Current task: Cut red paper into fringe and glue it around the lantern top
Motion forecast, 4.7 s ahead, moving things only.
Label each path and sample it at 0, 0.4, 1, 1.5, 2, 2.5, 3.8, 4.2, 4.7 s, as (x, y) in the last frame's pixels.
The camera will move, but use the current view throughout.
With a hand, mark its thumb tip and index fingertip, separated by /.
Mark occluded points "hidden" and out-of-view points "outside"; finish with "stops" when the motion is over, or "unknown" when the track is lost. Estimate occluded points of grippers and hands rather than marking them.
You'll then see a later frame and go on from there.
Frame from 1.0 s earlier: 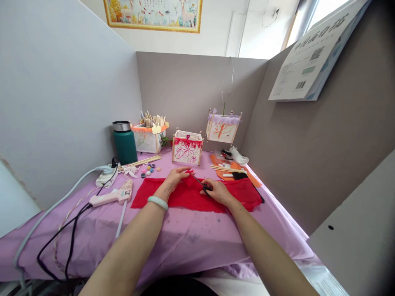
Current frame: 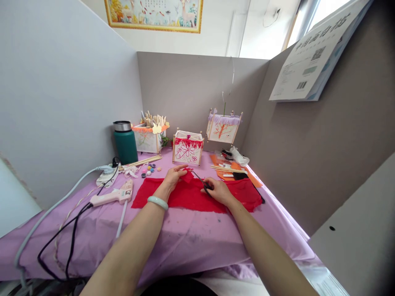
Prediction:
small folded red paper piece: (188, 175) (188, 175) (189, 176) (188, 178) (186, 173) (186, 173) (197, 179) stops
left hand: (189, 172)/(188, 165) (189, 171)/(188, 165) (190, 173)/(191, 167) (190, 174)/(191, 167) (186, 169)/(186, 163) (186, 169)/(186, 163) (196, 175)/(196, 168) (196, 180)/(198, 174) (197, 179)/(195, 170)
right hand: (202, 190)/(204, 184) (201, 192)/(202, 186) (201, 192)/(203, 186) (201, 191)/(203, 185) (202, 191)/(204, 185) (201, 193)/(202, 187) (200, 180)/(204, 174) stops

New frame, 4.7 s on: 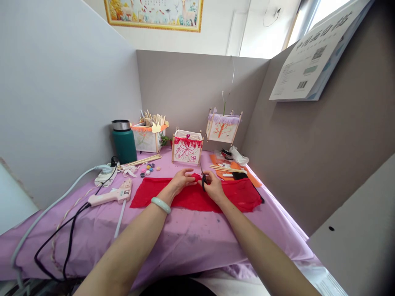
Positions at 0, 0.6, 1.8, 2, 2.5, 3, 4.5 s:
black-handled scissors: (204, 177) (203, 177) (206, 185) stops
left hand: (197, 179)/(195, 170) (196, 177)/(194, 176) (188, 170)/(186, 170) stops
right hand: (199, 181)/(202, 174) (199, 181)/(201, 175) (203, 192)/(204, 184) stops

